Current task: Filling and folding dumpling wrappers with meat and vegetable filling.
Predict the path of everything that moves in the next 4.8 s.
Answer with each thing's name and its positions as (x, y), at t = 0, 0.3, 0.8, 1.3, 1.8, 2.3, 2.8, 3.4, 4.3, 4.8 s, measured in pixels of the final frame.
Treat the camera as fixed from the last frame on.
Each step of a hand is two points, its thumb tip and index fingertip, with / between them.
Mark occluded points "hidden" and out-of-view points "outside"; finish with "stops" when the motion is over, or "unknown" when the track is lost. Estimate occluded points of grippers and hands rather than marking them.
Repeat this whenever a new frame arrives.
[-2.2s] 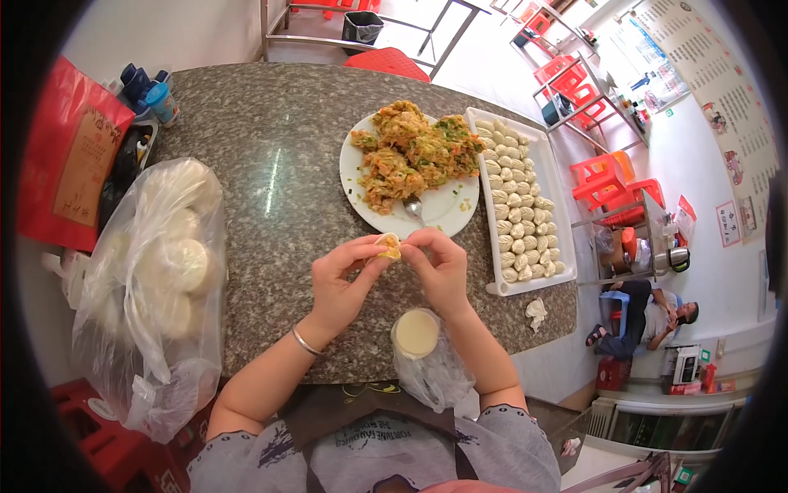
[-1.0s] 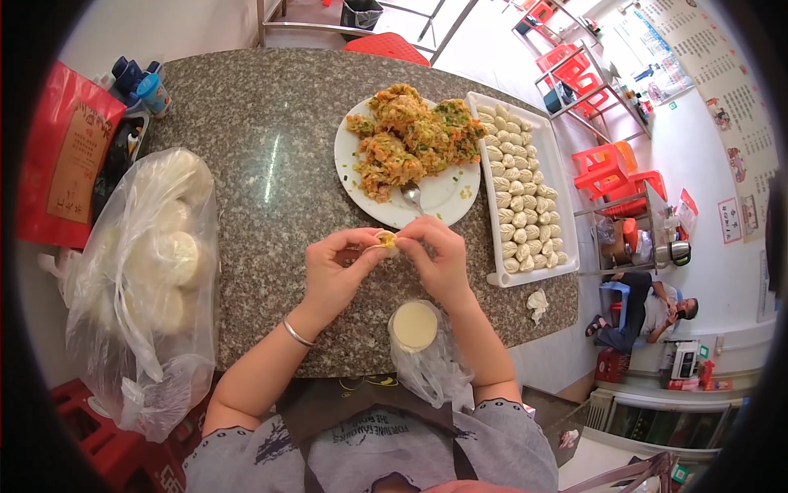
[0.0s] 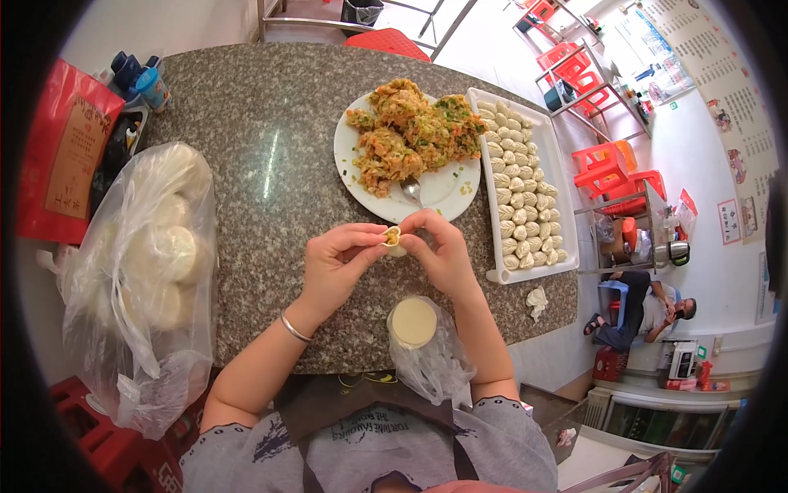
pleated dumpling: (393, 240) (386, 242) (388, 245) (394, 250) (396, 248) (393, 252) (387, 255) (381, 246) (386, 246) (483, 188)
left hand: (381, 250)/(382, 239) (378, 244)/(379, 232) (379, 246)/(379, 236) (383, 248)/(385, 239) (383, 248)/(386, 236) (384, 246)/(386, 237) (382, 248)/(384, 239) (378, 240)/(381, 234) (371, 232)/(392, 226) (404, 282)/(406, 265)
right hand: (402, 238)/(405, 236) (399, 240)/(403, 237) (396, 241)/(399, 238) (400, 240)/(403, 237) (403, 237)/(406, 234) (398, 239)/(401, 238) (394, 244)/(398, 239) (390, 239)/(396, 236) (408, 234)/(407, 224) (472, 204)/(480, 177)

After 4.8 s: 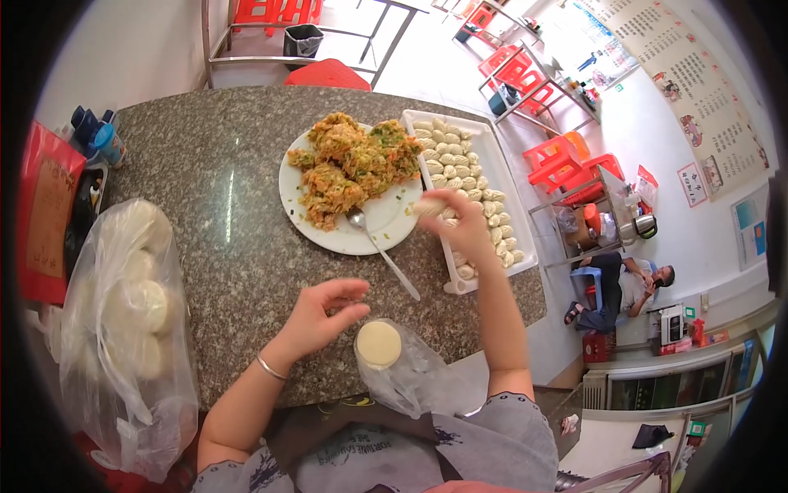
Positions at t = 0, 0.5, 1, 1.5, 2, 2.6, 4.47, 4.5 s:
pleated dumpling: (428, 207) (492, 183) stops
round dumpling wrapper: hidden (381, 345) (381, 345) (380, 344) (347, 285) (339, 274) (331, 256) (332, 255)
metal spoon: (383, 254) (383, 254) (383, 254) (383, 254) (382, 242) (362, 247) (359, 256) (358, 260)
left hand: (365, 308)/(365, 291) (378, 335)/(374, 325) (378, 335)/(378, 326) (375, 339)/(375, 324) (337, 276)/(344, 271) (325, 268)/(341, 261) (307, 250)/(330, 240) (306, 250)/(329, 240)
right hand: (421, 224)/(426, 196) (492, 186)/(491, 179) (428, 269)/(420, 254) (395, 337)/(393, 329) (401, 265)/(395, 240) (384, 271)/(371, 248) (386, 279)/(370, 258) (386, 283)/(369, 261)

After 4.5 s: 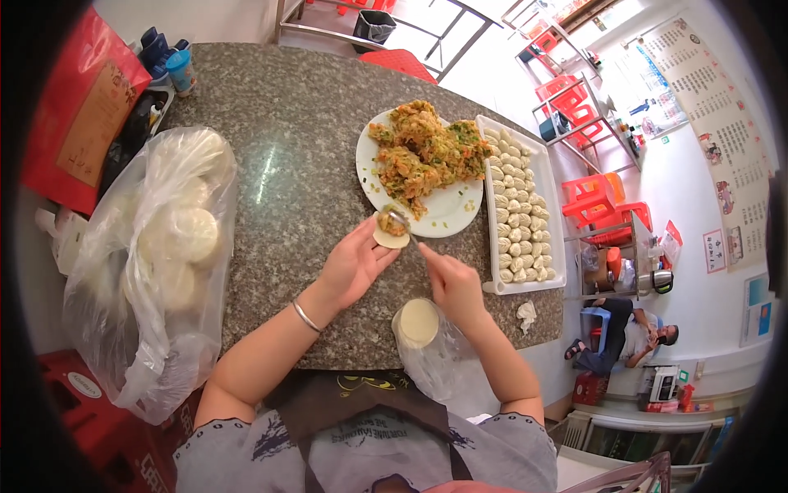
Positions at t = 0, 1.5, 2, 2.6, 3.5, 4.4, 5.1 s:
round dumpling wrapper: (392, 229) (374, 212) (402, 241) (407, 244) (409, 255) (405, 251) (406, 249)
metal spoon: (415, 239) (433, 241) (427, 225) stops
left hand: (369, 218)/(390, 214) (376, 218)/(377, 198) (399, 251)/(399, 226) (402, 256)/(405, 244) (407, 260)/(401, 227) (406, 262)/(401, 238) (407, 257)/(406, 246)
right hand: (433, 267)/(423, 243) (444, 266)/(439, 248) (416, 253)/(416, 238) (422, 251)/(423, 244) (426, 257)/(428, 252) (424, 256)/(428, 251) (423, 251)/(426, 248)

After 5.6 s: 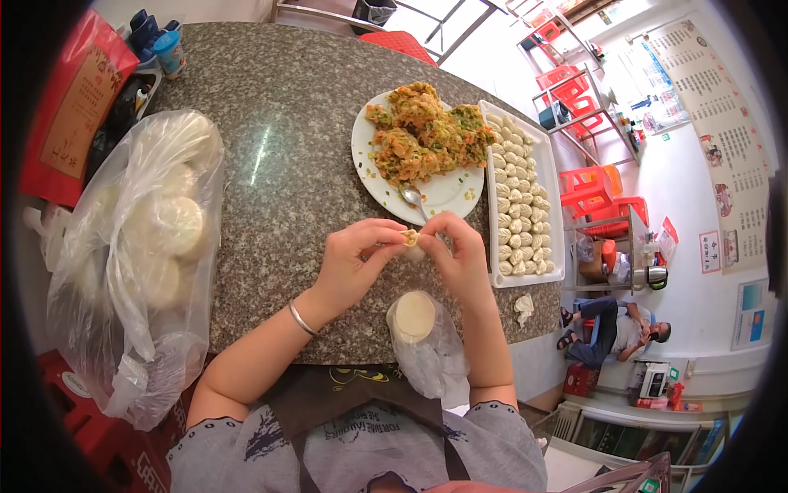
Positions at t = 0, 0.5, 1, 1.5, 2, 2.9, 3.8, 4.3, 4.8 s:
round dumpling wrapper: (411, 242) (409, 238) (406, 240) (410, 246) (402, 237) (398, 243) (405, 242) (551, 175) (536, 179)
left hand: (398, 248)/(403, 239) (399, 245)/(402, 238) (397, 249)/(399, 240) (399, 251)/(404, 242) (398, 240)/(398, 228) (395, 241)/(400, 228) (387, 225)/(396, 217) (416, 304)/(405, 301) (414, 313)/(414, 294)
right hand: (424, 238)/(425, 233) (421, 240)/(423, 236) (418, 240)/(419, 236) (421, 241)/(423, 238) (413, 240)/(416, 237) (409, 233)/(412, 232) (420, 242)/(425, 225) (543, 177)/(550, 168) (534, 183)/(534, 174)

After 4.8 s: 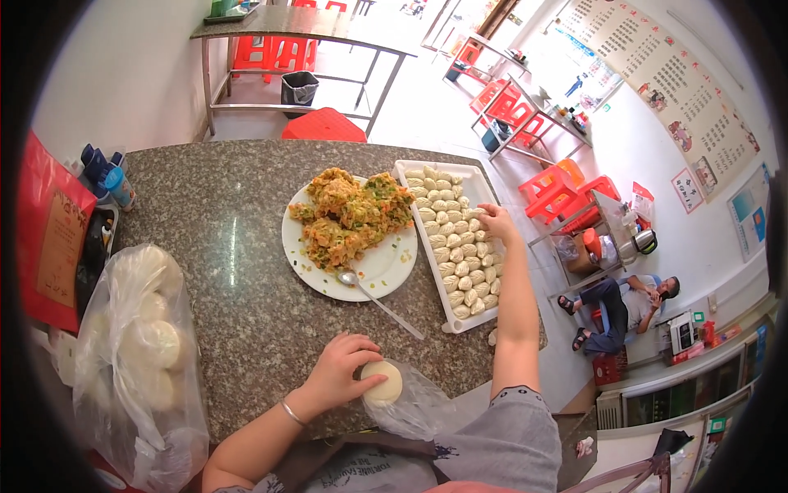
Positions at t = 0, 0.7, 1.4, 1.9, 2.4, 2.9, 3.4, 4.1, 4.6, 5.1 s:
round dumpling wrapper: (478, 212) (447, 241) stops
round dumpling wrapper: (380, 382) (337, 328) (334, 324) (341, 325) (339, 316) (330, 304) (334, 309) (328, 310) (319, 301) (337, 313)
metal spoon: (378, 303) (378, 303) (378, 287) (372, 283) (371, 285) (360, 312) (361, 319) (356, 320) (375, 297) (369, 284)
left hand: (383, 379)/(378, 362) (333, 320)/(336, 311) (336, 318)/(345, 311) (335, 320)/(347, 312) (325, 310)/(340, 301) (307, 298)/(331, 289) (316, 303)/(335, 294) (305, 297)/(328, 294) (321, 305)/(323, 283) (337, 323)/(330, 293)
right hand: (478, 216)/(477, 207) (398, 298)/(396, 272) (399, 305)/(385, 284) (397, 295)/(382, 281) (395, 296)/(382, 283) (388, 332)/(371, 313) (385, 343)/(372, 321) (388, 342)/(369, 322) (403, 322)/(389, 302) (365, 316)/(362, 301)

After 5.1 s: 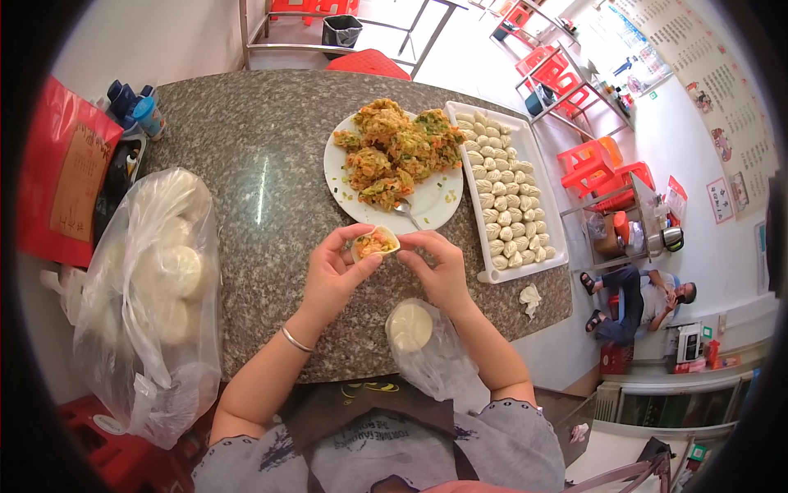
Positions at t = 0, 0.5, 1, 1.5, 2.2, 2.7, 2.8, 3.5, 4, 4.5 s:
round dumpling wrapper: (376, 245) (384, 245) (382, 246) (380, 252) (385, 251) (379, 252) (383, 251) (389, 254) (383, 254) (389, 254)
left hand: (376, 256)/(370, 224) (377, 263)/(379, 243) (376, 260)/(377, 246) (375, 260)/(371, 255) (379, 261)/(379, 254) (377, 261)/(370, 255) (377, 263)/(373, 253) (383, 264)/(384, 250) stops

